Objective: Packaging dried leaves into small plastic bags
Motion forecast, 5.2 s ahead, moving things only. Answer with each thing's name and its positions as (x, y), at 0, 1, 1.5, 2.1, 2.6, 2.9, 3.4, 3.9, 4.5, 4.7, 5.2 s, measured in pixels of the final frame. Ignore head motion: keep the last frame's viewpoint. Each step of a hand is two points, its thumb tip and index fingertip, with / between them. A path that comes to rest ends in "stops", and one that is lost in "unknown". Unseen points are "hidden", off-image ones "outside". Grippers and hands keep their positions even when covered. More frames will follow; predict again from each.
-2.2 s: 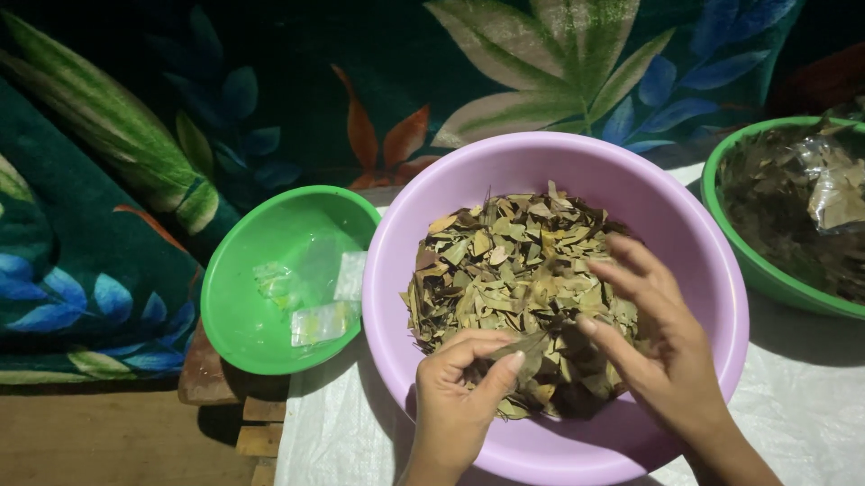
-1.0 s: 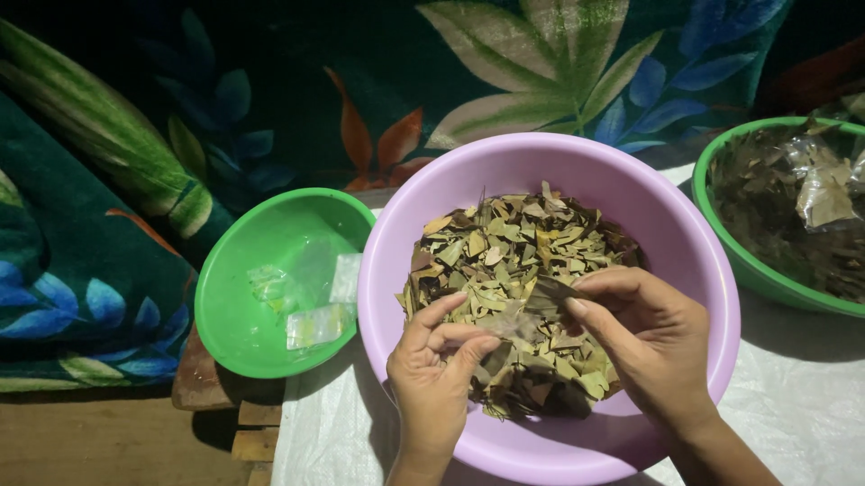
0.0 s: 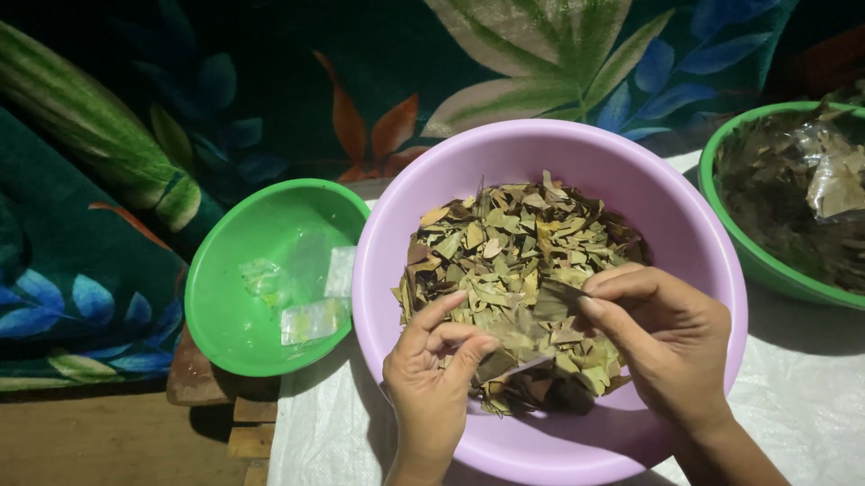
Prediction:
small clear plastic bag with leaves: (511, 354) (517, 359) (522, 349) (528, 344) (536, 355) (517, 349) (493, 329) (478, 332) (494, 339) stops
dark dried leaf piece: (560, 298) (528, 340) (534, 340) (533, 342) hidden hidden hidden hidden hidden hidden hidden
small brown dried leaf piece: hidden hidden hidden hidden hidden hidden hidden (540, 314) (533, 303) (524, 306) (507, 325)
left hand: (490, 334)/(462, 295) (513, 352)/(469, 291) (532, 377)/(458, 303) (528, 366)/(464, 281) (538, 374)/(485, 291) (519, 354)/(503, 299) (481, 336)/(488, 314) (479, 331)/(446, 275) (474, 324)/(477, 327) stops
right hand: (585, 306)/(589, 301) (542, 336)/(547, 336) (556, 331)/(574, 331) (551, 331)/(562, 280) (538, 342)/(581, 361) (538, 354)/(546, 365) (588, 353)/(580, 355) (549, 323)/(549, 300) (548, 310)/(561, 299) (537, 315)/(552, 308) (528, 331)/(514, 320)

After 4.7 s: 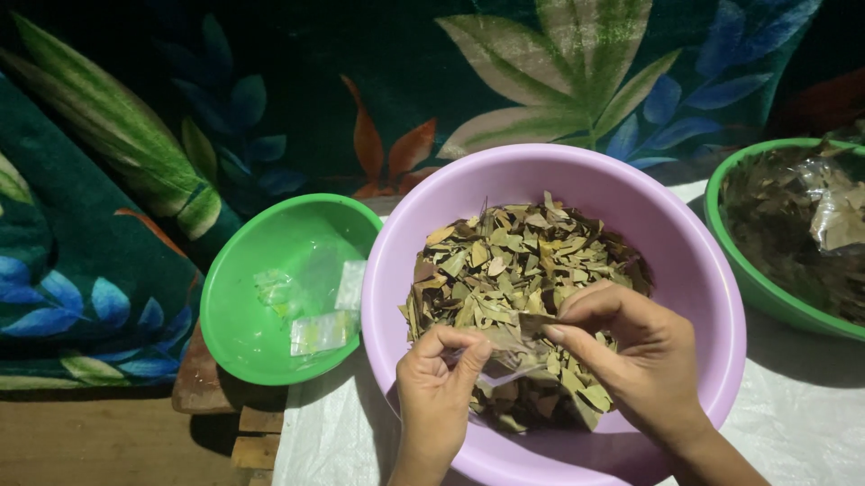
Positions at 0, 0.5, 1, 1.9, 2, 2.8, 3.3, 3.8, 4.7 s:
small clear plastic bag with leaves: (506, 358) (505, 361) (488, 364) (470, 365) (471, 365) (509, 367) (508, 393) (516, 375) (844, 278)
small brown dried leaf piece: (537, 324) (520, 342) (539, 328) (524, 316) (516, 317) hidden hidden hidden hidden
left hand: (489, 343)/(487, 347) (487, 343)/(485, 345) (475, 336)/(482, 353) (457, 330)/(473, 350) (457, 329)/(481, 355) (538, 395)/(495, 323) (555, 412)/(485, 308) (518, 377)/(492, 303) (519, 383)/(514, 367)
right hand: (549, 334)/(564, 327) (540, 349)/(527, 337) (562, 338)/(565, 328) (547, 318)/(551, 312) (539, 321)/(542, 316) (510, 363)/(508, 318) (500, 395)/(544, 392) (559, 356)/(527, 343) outside

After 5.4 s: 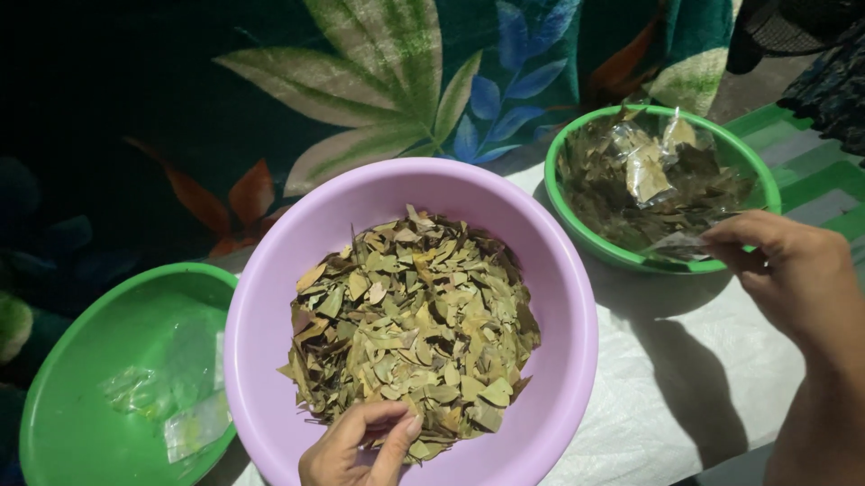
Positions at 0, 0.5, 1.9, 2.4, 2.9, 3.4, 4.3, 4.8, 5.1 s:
pale green dried leaf pieces: hidden hidden hidden hidden hidden (449, 346) (383, 367) (385, 397) (382, 385)
left hand: (415, 415)/(405, 408) (412, 421)/(404, 412) (231, 408)/(223, 377) (172, 414)/(159, 397) (387, 434)/(381, 396) (383, 413)/(381, 388) (391, 399)/(396, 369) (394, 407)/(403, 398) (369, 429)/(382, 397)
right hand: (711, 249)/(703, 241) (696, 257)/(674, 244) (450, 340)/(432, 332) (500, 349)/(498, 358) (491, 337)/(466, 317) (452, 349)/(435, 352) (410, 407)/(417, 396) (414, 407)/(389, 390) (426, 397)/(402, 386)

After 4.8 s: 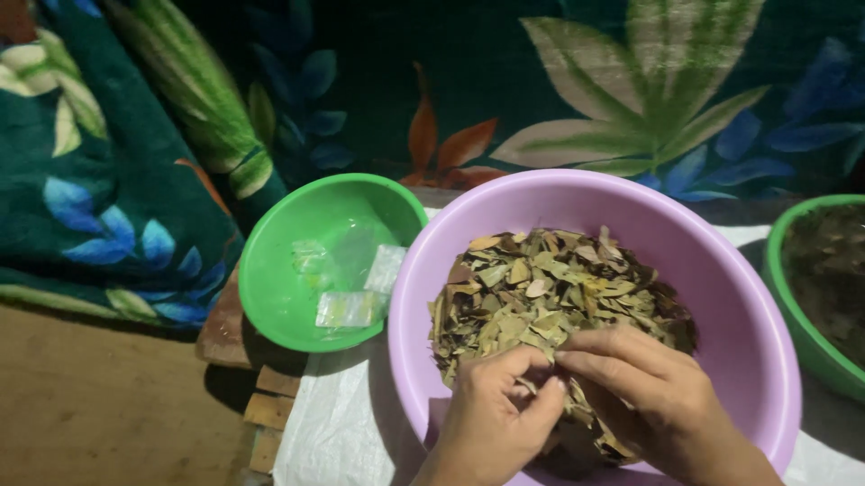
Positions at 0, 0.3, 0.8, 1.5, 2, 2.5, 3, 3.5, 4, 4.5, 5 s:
small clear plastic bag: hidden hidden hidden hidden (319, 259) (523, 350) (563, 338) (559, 370) (556, 376) (529, 382) (527, 381)
pale green dried leaf pieces: (551, 367) (561, 356) (604, 397) (598, 404) (596, 405) (549, 355) (563, 391) (619, 331) (574, 346) (582, 331) (552, 365)
left hand: (556, 380)/(565, 377) (549, 385)/(561, 365) (362, 281)/(354, 277) (362, 260)/(330, 225) (326, 228)/(337, 244) (516, 357)/(525, 352) (565, 360)/(581, 350) (560, 366)/(548, 365) (553, 375)/(545, 367) (543, 366)/(531, 363) (543, 372)/(533, 364)
right hand: (579, 390)/(563, 363) (595, 387)/(571, 366) (621, 425)/(605, 399) (612, 416)/(604, 406) (608, 416)/(601, 406) (548, 387)/(538, 358) (577, 391)/(563, 389) (635, 347)/(650, 288) (590, 363)/(586, 344) (598, 347)/(602, 324) (576, 374)/(554, 359)

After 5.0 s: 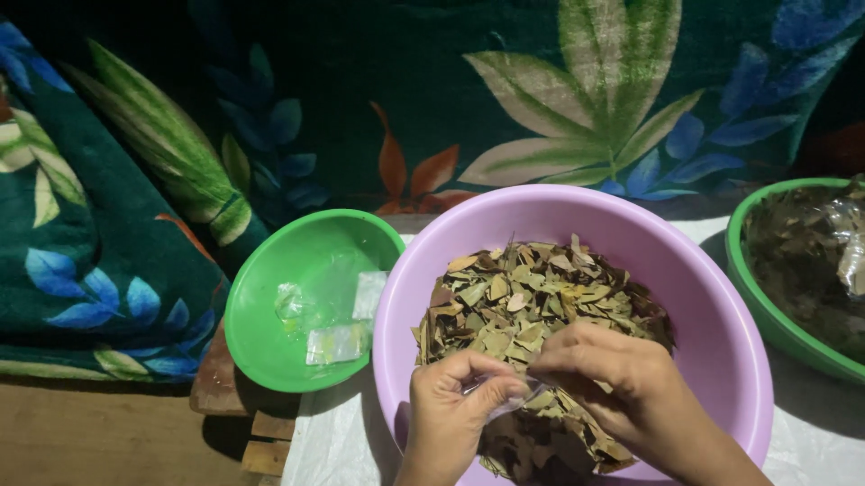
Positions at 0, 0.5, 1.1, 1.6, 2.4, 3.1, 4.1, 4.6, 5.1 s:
small clear plastic bag: (511, 394) (526, 403) (552, 387) (543, 401) (489, 365) (504, 368) (509, 360) (539, 418) (532, 409)
olive dried leaf piece: hidden hidden hidden hidden hidden (547, 349) (540, 387) (549, 391) (534, 378)
left hand: (524, 384)/(515, 377) (577, 437)/(518, 349) (553, 405)/(543, 377) (543, 394)/(544, 384) (479, 389)/(500, 396) (538, 401)/(525, 364) (521, 382)/(526, 373) (565, 423)/(554, 392) (531, 394)/(543, 394)
right hand: (551, 383)/(529, 371) (537, 406)/(521, 388) (541, 393)/(565, 394) (542, 391)/(553, 397) (607, 396)/(604, 412) (561, 370)/(557, 333) (547, 394)/(541, 392) (554, 381)/(559, 388) (558, 395)/(547, 385)

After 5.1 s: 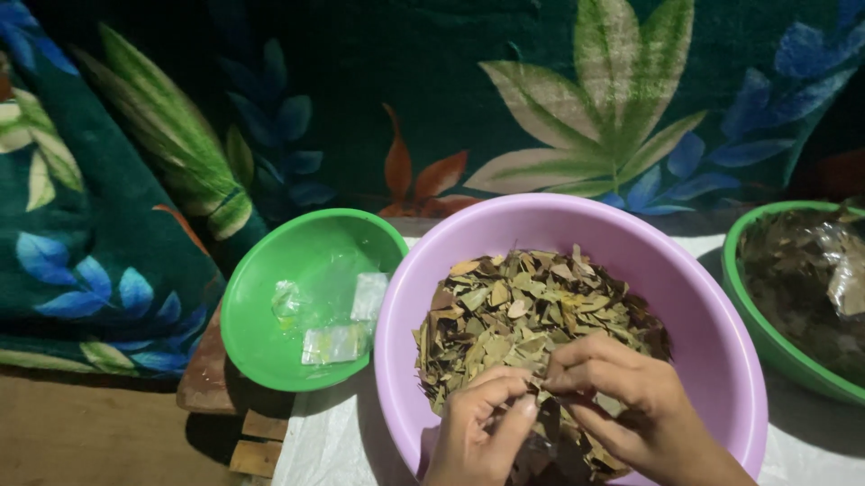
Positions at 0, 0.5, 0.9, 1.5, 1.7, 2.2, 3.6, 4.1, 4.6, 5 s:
small clear plastic bag: (535, 416) (524, 424) (530, 423) (530, 429) (530, 428) (530, 408) (515, 396) (505, 390) (514, 403) (511, 395)
olive dried leaf piece: (538, 385) (525, 385) (537, 388) (538, 392) (532, 380) (525, 382) (526, 369) (531, 345) (528, 374) (536, 360)
left hand: (534, 400)/(545, 401) (524, 399)/(535, 409) (512, 390)/(542, 393) (536, 407)/(547, 403) (537, 408)/(537, 418) (522, 397)/(544, 412) (512, 380)/(493, 378) (497, 369)/(515, 369) (507, 385)/(514, 392) (501, 374)/(503, 370)
right hand: (562, 403)/(551, 392) (550, 409)/(534, 393) (560, 403)/(549, 394) (553, 400)/(545, 396) (554, 396)/(533, 382) (543, 410)/(530, 389) (544, 372)/(524, 364) (551, 367)/(541, 353) (541, 377)/(541, 373) (552, 373)/(550, 369)

